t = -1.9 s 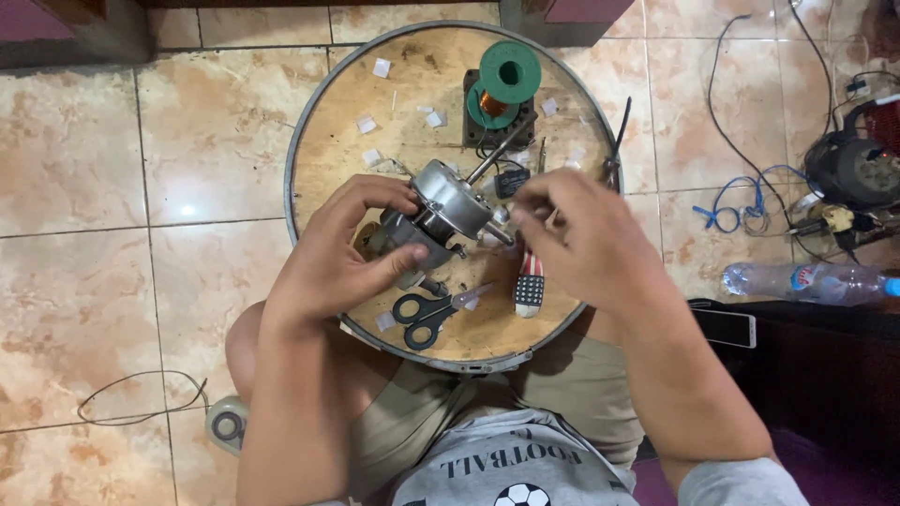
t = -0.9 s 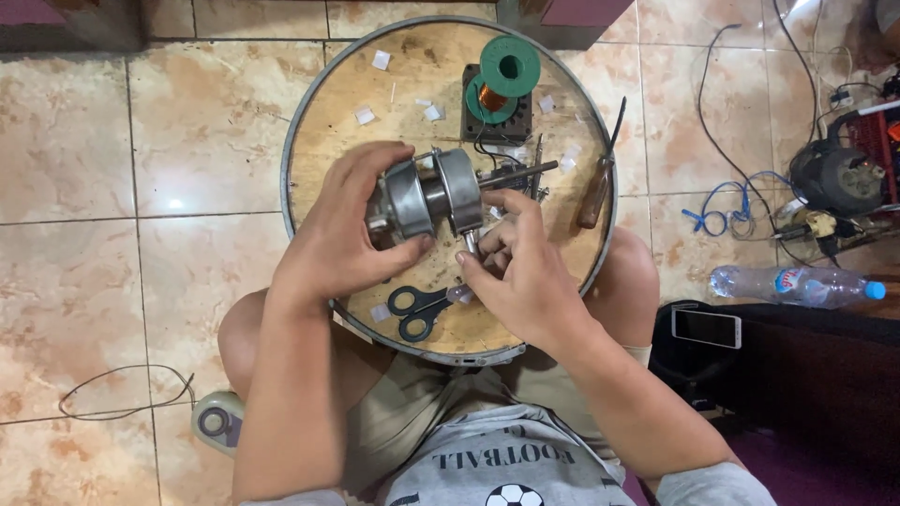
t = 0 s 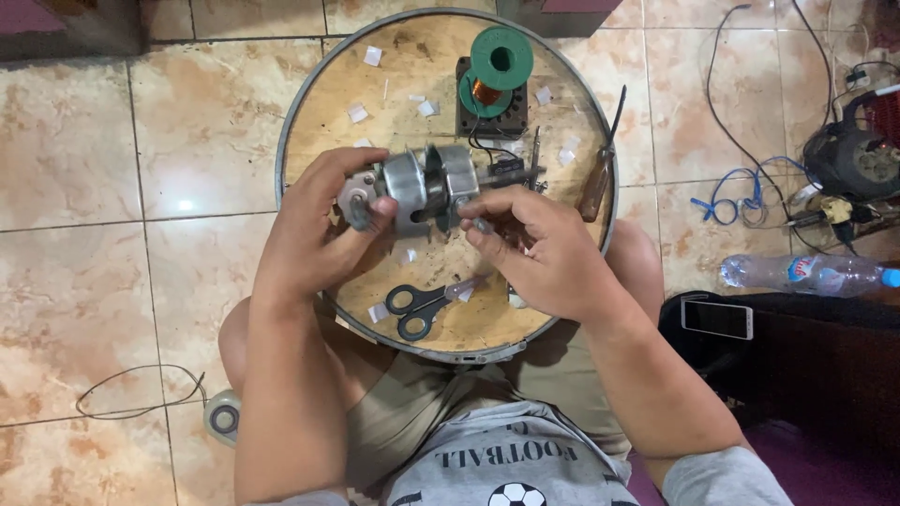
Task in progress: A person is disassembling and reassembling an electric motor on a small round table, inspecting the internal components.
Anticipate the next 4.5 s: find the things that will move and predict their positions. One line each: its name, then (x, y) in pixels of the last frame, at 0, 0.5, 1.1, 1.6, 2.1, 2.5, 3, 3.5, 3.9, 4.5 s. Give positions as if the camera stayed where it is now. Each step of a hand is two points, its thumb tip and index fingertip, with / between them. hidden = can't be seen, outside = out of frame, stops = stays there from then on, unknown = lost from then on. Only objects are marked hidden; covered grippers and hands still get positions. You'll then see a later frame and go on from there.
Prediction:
small metal bolt: hidden hidden hidden hidden (552, 192) (553, 202) (489, 263) (482, 278) (492, 290) (480, 299)
left hand: (396, 205)/(386, 153) (377, 172)/(378, 153) (377, 161)/(374, 139) (392, 169)/(373, 135) (401, 188)/(366, 128) (375, 212)/(340, 134) (473, 277)/(468, 257) (478, 288)/(458, 259) (475, 296)/(489, 287) (477, 302)/(475, 292)
right hand: (474, 233)/(465, 213) (470, 205)/(463, 185) (561, 163)/(557, 141) (572, 186)/(573, 165) (562, 200)/(562, 189) (558, 209)/(569, 187) (506, 268)/(505, 257) (505, 283)/(489, 276) (503, 291)/(489, 294) (502, 297)/(483, 295)

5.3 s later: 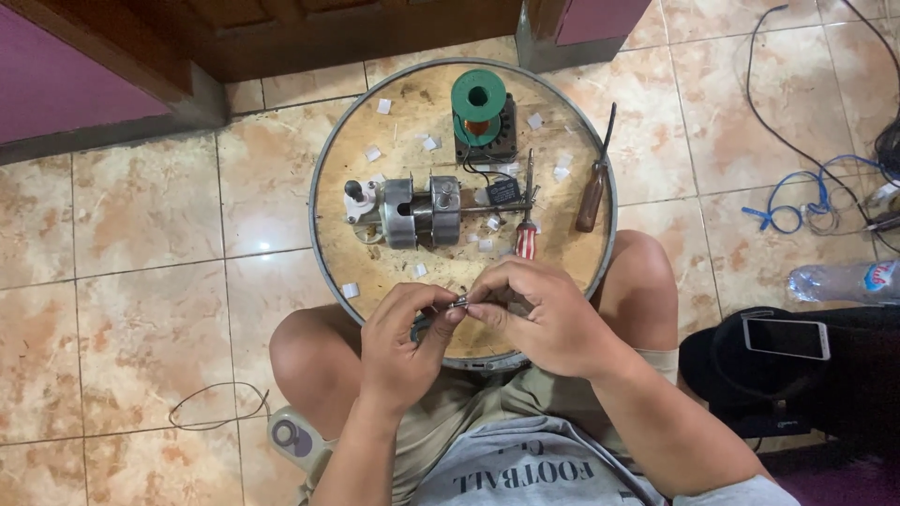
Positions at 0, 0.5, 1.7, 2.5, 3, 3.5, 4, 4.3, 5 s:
small metal bolt: (460, 302) (465, 300) (468, 300) (472, 304) (453, 238) (436, 182) (437, 182) (432, 197) (436, 219)
left hand: (457, 303)/(453, 294) (459, 304)/(459, 308) (457, 296)/(459, 304) (470, 315)/(461, 303) (344, 185)/(339, 174) (371, 173)/(371, 159) (376, 172)/(379, 164) (362, 180)/(365, 172) (378, 205)/(374, 197)
right hand: (474, 300)/(465, 294) (479, 310)/(470, 304) (475, 307)/(468, 300) (490, 311)/(485, 302) (494, 208)/(492, 195) (445, 186)/(447, 177) (447, 197)/(447, 181) (445, 202)/(439, 193) (447, 222)/(439, 218)

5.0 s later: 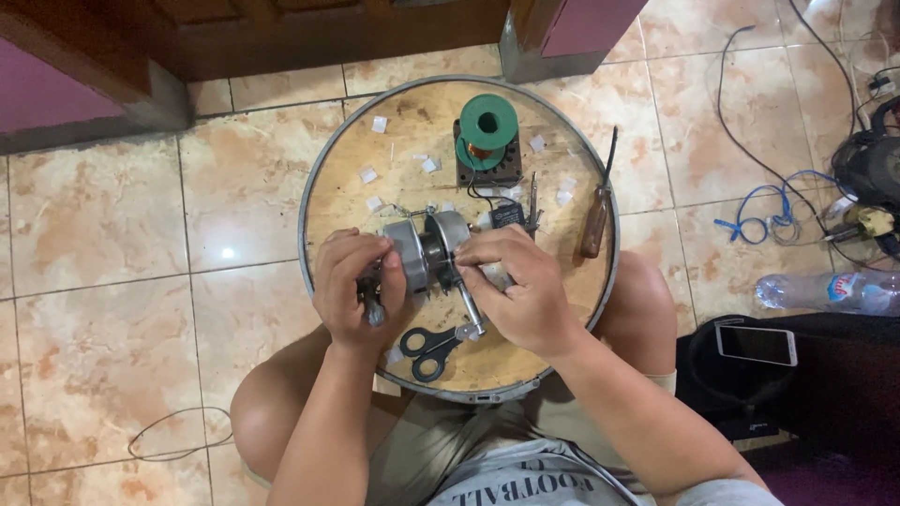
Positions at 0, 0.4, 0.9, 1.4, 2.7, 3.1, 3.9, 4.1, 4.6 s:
silver electric fan motor: (425, 253) (425, 254) (428, 253) (425, 254) (429, 251) (413, 260) (429, 241) (427, 238) (437, 235)
left hand: (392, 247)/(387, 237) (396, 250)/(392, 243) (396, 244)/(393, 239) (388, 239)/(390, 236) (389, 228)/(388, 227) (385, 229)/(366, 237) (440, 248)/(381, 225) (439, 245)/(417, 239) (433, 243)/(438, 236)
right hand: (462, 260)/(456, 259) (462, 260)/(463, 255) (478, 265)/(472, 264) (460, 243)/(444, 236) (450, 209)/(431, 196) (402, 226)/(377, 228) (478, 254)/(470, 246) (476, 259)/(474, 254) (467, 268)/(467, 263)

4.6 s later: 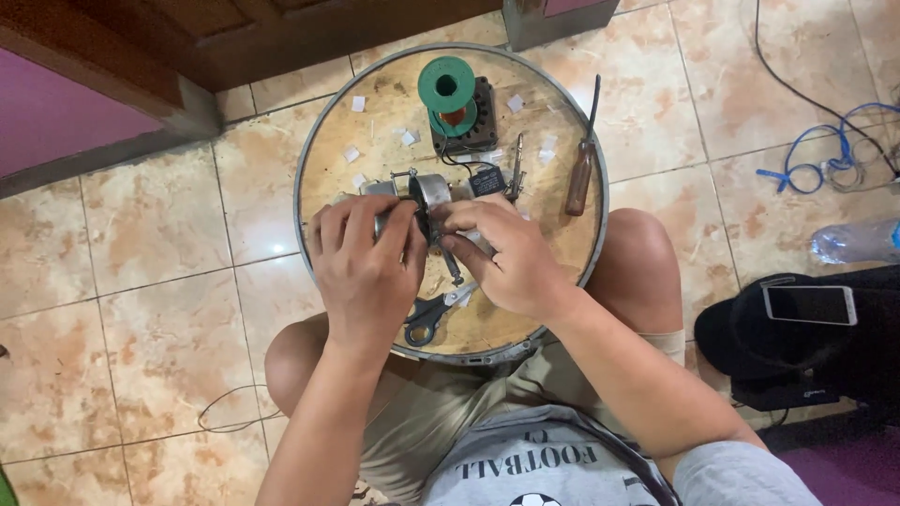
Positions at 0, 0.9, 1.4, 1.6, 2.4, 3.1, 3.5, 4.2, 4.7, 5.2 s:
silver electric fan motor: (418, 205) (420, 207) (421, 206) (422, 207) (420, 205) (417, 204) (386, 206) (383, 210) (379, 214) (387, 215)
small metal bolt: (423, 214) (421, 219) (425, 216) (426, 217) hidden hidden (387, 217) (385, 214) (382, 222) (389, 221)
left hand: (408, 211)/(413, 205) (410, 218)/(414, 211) (412, 216)/(416, 211) (410, 215)/(414, 210) (414, 214)/(418, 209) (414, 215)/(407, 216) (380, 220)/(365, 221) (393, 228)/(370, 209) (403, 231)/(365, 211) (402, 227)/(372, 212)
right hand: (442, 234)/(441, 229) (440, 252)/(440, 250) (449, 243)/(448, 237) (448, 242)/(445, 237) (445, 245)/(444, 239) (444, 239)/(445, 236) (402, 254)/(404, 247) (402, 253)/(404, 244) (407, 242)/(404, 238) (422, 223)/(422, 215)

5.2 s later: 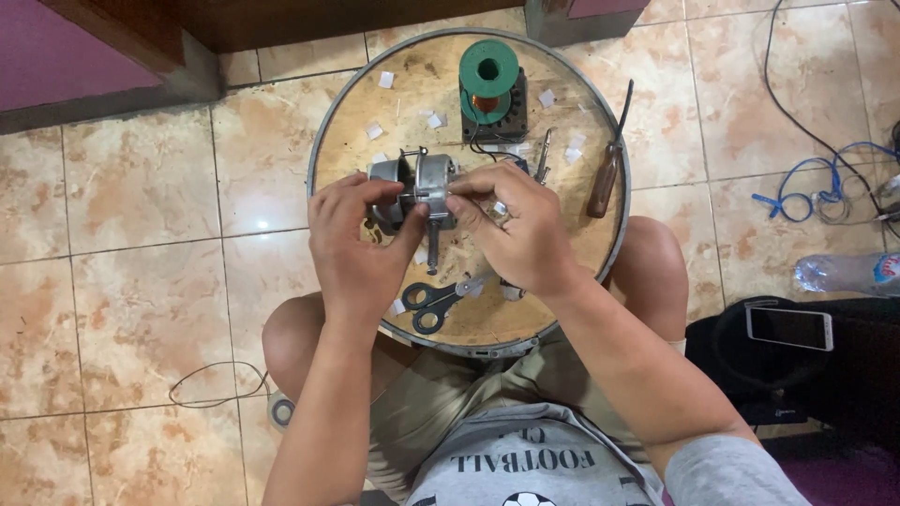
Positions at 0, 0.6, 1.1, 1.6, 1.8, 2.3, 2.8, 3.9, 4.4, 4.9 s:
left hand: (425, 204)/(397, 186) (434, 205)/(413, 190) (437, 202)/(416, 190) (433, 201)/(413, 185) (430, 201)/(410, 187) (436, 203)/(413, 189) (437, 206)/(417, 191) stops
right hand: (451, 200)/(452, 192) (453, 195)/(442, 187) (463, 202)/(458, 193) (449, 193)/(434, 176) (446, 196)/(429, 181) (447, 198)/(433, 189) (449, 196)/(429, 184) (444, 195)/(437, 191) (441, 198)/(439, 189) (446, 193)/(445, 160)

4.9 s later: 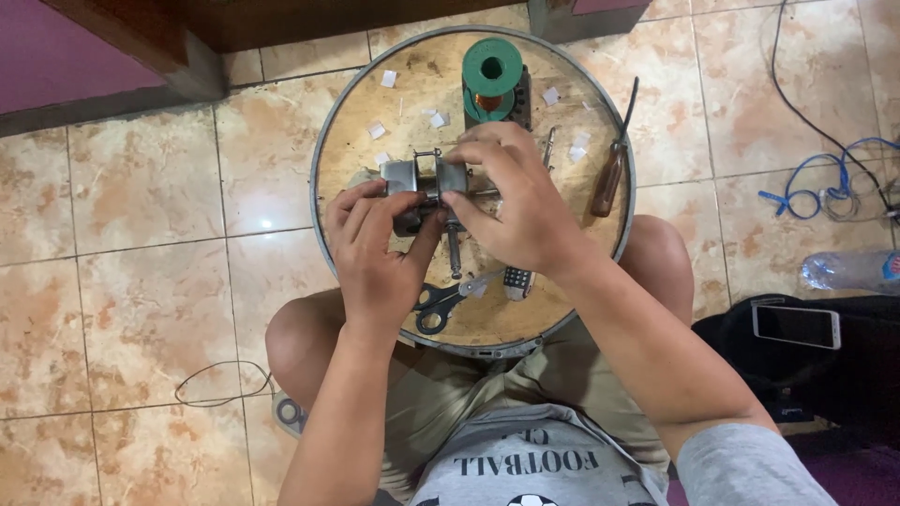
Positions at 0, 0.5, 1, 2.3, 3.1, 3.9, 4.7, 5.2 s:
silver electric fan motor: (425, 188) (425, 188) (427, 187) (426, 188) (429, 187) (423, 213) (419, 188) (408, 195)
left hand: (442, 205)/(423, 194) (443, 206)/(422, 197) (446, 204)/(424, 194) (443, 206)/(420, 191) (446, 204)/(420, 189) (383, 216)/(357, 185) (340, 180)/(330, 125) (354, 198)/(341, 171)
right hand: (449, 189)/(448, 156) (449, 188)/(451, 156) (468, 202)/(447, 180) (476, 203)/(448, 185) (478, 210)/(446, 193) (441, 235)/(462, 177) (453, 225)/(449, 156) (456, 204)/(425, 179)

